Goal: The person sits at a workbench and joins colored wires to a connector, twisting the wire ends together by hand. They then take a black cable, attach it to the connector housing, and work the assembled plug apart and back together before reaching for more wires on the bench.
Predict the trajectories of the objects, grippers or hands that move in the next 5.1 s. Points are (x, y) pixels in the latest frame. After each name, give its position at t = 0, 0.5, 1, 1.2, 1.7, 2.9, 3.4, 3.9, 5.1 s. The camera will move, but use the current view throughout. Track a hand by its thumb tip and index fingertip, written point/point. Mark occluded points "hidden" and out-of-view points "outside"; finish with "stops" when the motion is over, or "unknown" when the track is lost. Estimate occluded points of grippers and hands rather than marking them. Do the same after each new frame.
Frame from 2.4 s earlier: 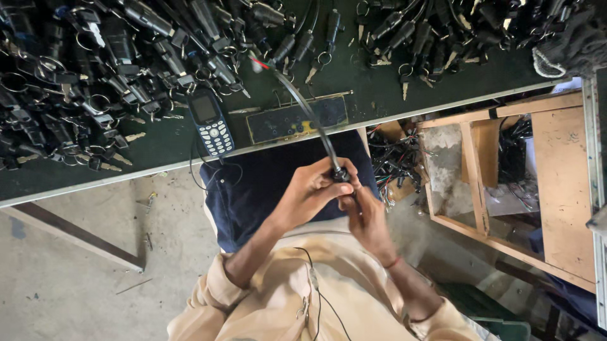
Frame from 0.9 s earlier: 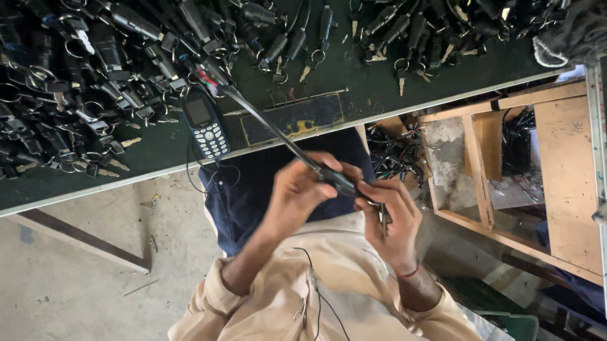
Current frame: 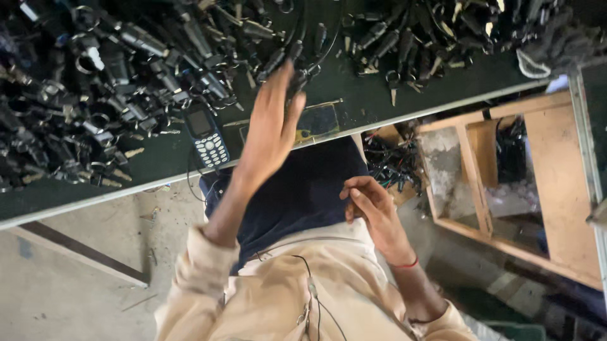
black ignition switch with cable: hidden hidden hidden (347, 160) (316, 196) (335, 183) (300, 194) (323, 177) (331, 172)
pair of keys on a ring: hidden hidden hidden hidden hidden (346, 202) (375, 193) (400, 181) (340, 170)
left hand: (304, 97)/(293, 66) (334, 201)/(341, 194) (328, 194)/(335, 180) (327, 179)/(324, 146) (306, 172)/(319, 157) (342, 191)/(345, 179) (302, 205)/(310, 181) (309, 191)/(318, 161) (338, 182)/(339, 158)

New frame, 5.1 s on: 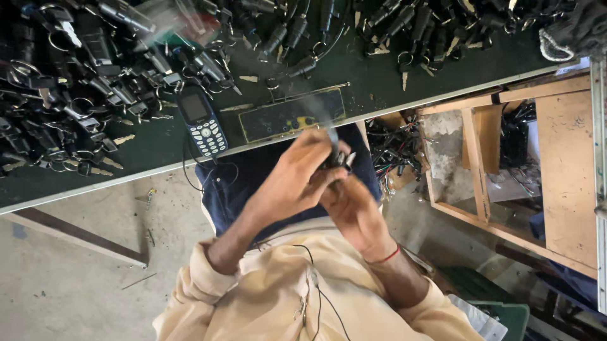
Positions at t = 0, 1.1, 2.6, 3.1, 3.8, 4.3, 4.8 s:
black ignition switch with cable: (336, 163) (288, 57) stops
black ignition switch with cable: hidden hidden (336, 192) (342, 186) (333, 224) (341, 175) (331, 164)
pair of keys on a ring: (345, 161) (260, 74) stops
pair of keys on a ring: hidden hidden hidden (355, 200) (407, 163) (419, 173) (396, 178)
left hand: (343, 174)/(344, 149) (321, 173)/(328, 161) (335, 190)/(342, 177) (348, 200)/(344, 177) (334, 237)/(331, 194) (341, 189)/(331, 153) (331, 177)/(323, 142)

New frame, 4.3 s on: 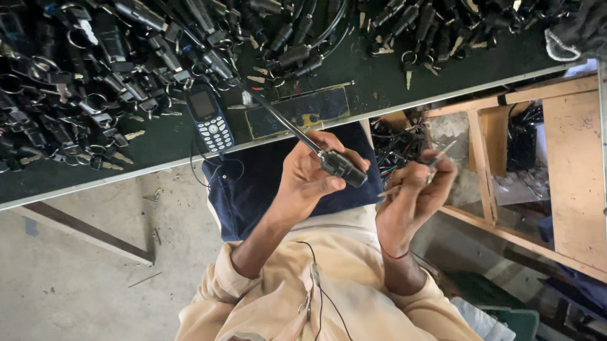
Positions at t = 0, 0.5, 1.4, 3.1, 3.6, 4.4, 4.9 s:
black ignition switch with cable: (343, 169) (334, 159) (352, 173) (360, 24) stops
black ignition switch with cable: hidden hidden hidden hidden (349, 182) (353, 168) (352, 184)
pair of keys on a ring: (422, 170) (399, 175) (380, 188) (337, 52) hidden hidden hidden
left hand: (344, 184)/(335, 149) (334, 172)/(327, 138) (356, 187)/(351, 152) (334, 176)/(343, 162) (361, 197)/(362, 169) (355, 179)/(355, 157) (352, 192)/(365, 177)
right hand: (421, 165)/(424, 156) (387, 178)/(417, 162) (374, 189)/(379, 174) outside (397, 157)/(371, 134) (343, 191)/(336, 189) (341, 212)/(323, 193)

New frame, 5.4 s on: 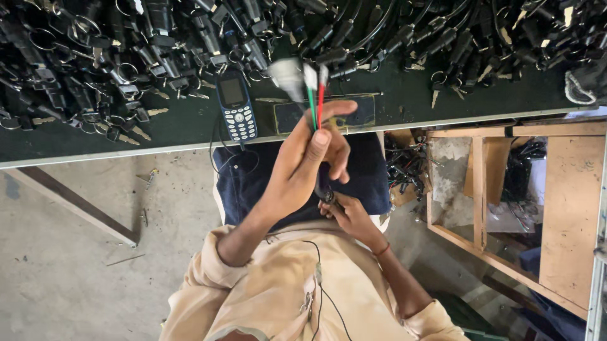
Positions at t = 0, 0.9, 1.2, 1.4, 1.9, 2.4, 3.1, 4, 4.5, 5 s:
black ignition switch with cable: (325, 189) (364, 189) (361, 190) (340, 178) (376, 181) (380, 167) (392, 161) (420, 89) (417, 35) (417, 35)
pair of keys on a ring: hidden hidden (371, 200) (376, 187) (398, 179) (396, 193) (408, 214) (361, 143) (340, 61) (340, 61)
left hand: (320, 130)/(347, 109) (362, 205)/(377, 180) (362, 203)/(369, 182) (331, 190)/(326, 164) (371, 201)/(382, 178) (370, 180)/(376, 152) (369, 174)/(366, 143) (386, 124)/(390, 88) (347, 160)/(355, 141) (344, 178)/(355, 161)
right hand: (326, 205)/(323, 207) (350, 210)/(341, 208) (359, 200)/(353, 188) (364, 186)/(365, 179) (410, 173)/(387, 179) (391, 192)/(392, 185) (396, 204)/(413, 199) (375, 186)/(356, 169) (557, 63)/(548, 68) unknown

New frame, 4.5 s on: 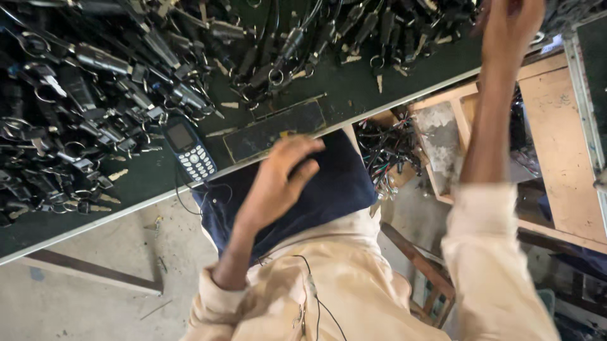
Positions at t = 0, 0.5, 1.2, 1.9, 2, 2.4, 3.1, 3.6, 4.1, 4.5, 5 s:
black ignition switch with cable: hidden hidden (327, 178) (322, 175) (336, 165) (342, 146) (364, 174) (319, 215) (333, 199) (304, 207) (299, 203)
pair of keys on a ring: hidden hidden hidden (383, 168) (399, 171) (399, 179) (382, 180) hidden hidden hidden hidden
left hand: (315, 166)/(317, 147) (318, 184)/(324, 165) (331, 192)/(337, 174) (309, 181)/(327, 159) (318, 167)/(342, 146) (326, 148)/(345, 125) (362, 180)/(370, 162) (321, 221)/(333, 204) (339, 215)/(321, 159) (316, 185)/(318, 180) (304, 176)/(306, 172)

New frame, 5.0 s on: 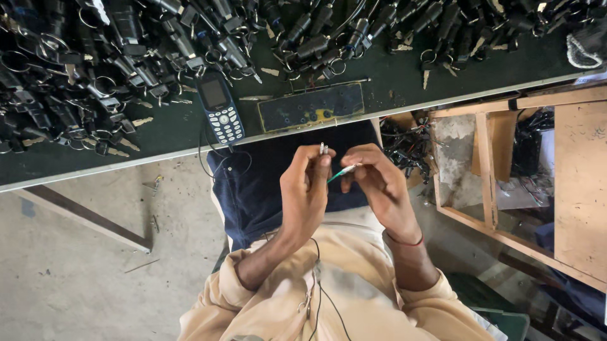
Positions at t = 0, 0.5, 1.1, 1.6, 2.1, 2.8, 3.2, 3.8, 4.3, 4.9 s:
black ignition switch with cable: (318, 185) (325, 185) (324, 187) (323, 190) (317, 191) (324, 189) (319, 190) (322, 167) (322, 163) (324, 160)
left hand: (328, 159)/(330, 155) (342, 175)/(340, 171) (333, 174)/(332, 173) (335, 178)/(335, 172) (326, 172)/(331, 170) (344, 179)/(344, 167) (344, 179)/(336, 167) (322, 150)/(322, 150) (321, 145)/(320, 143) (321, 141)/(320, 139)
right hand: (357, 170)/(349, 162) (358, 159)/(356, 164) (352, 163)/(348, 162) (345, 163)/(339, 160) (337, 164)/(335, 165) (358, 151)/(353, 150) (343, 157)/(338, 155) (344, 139)/(335, 143) (342, 137)/(331, 142) (340, 134)/(329, 141)

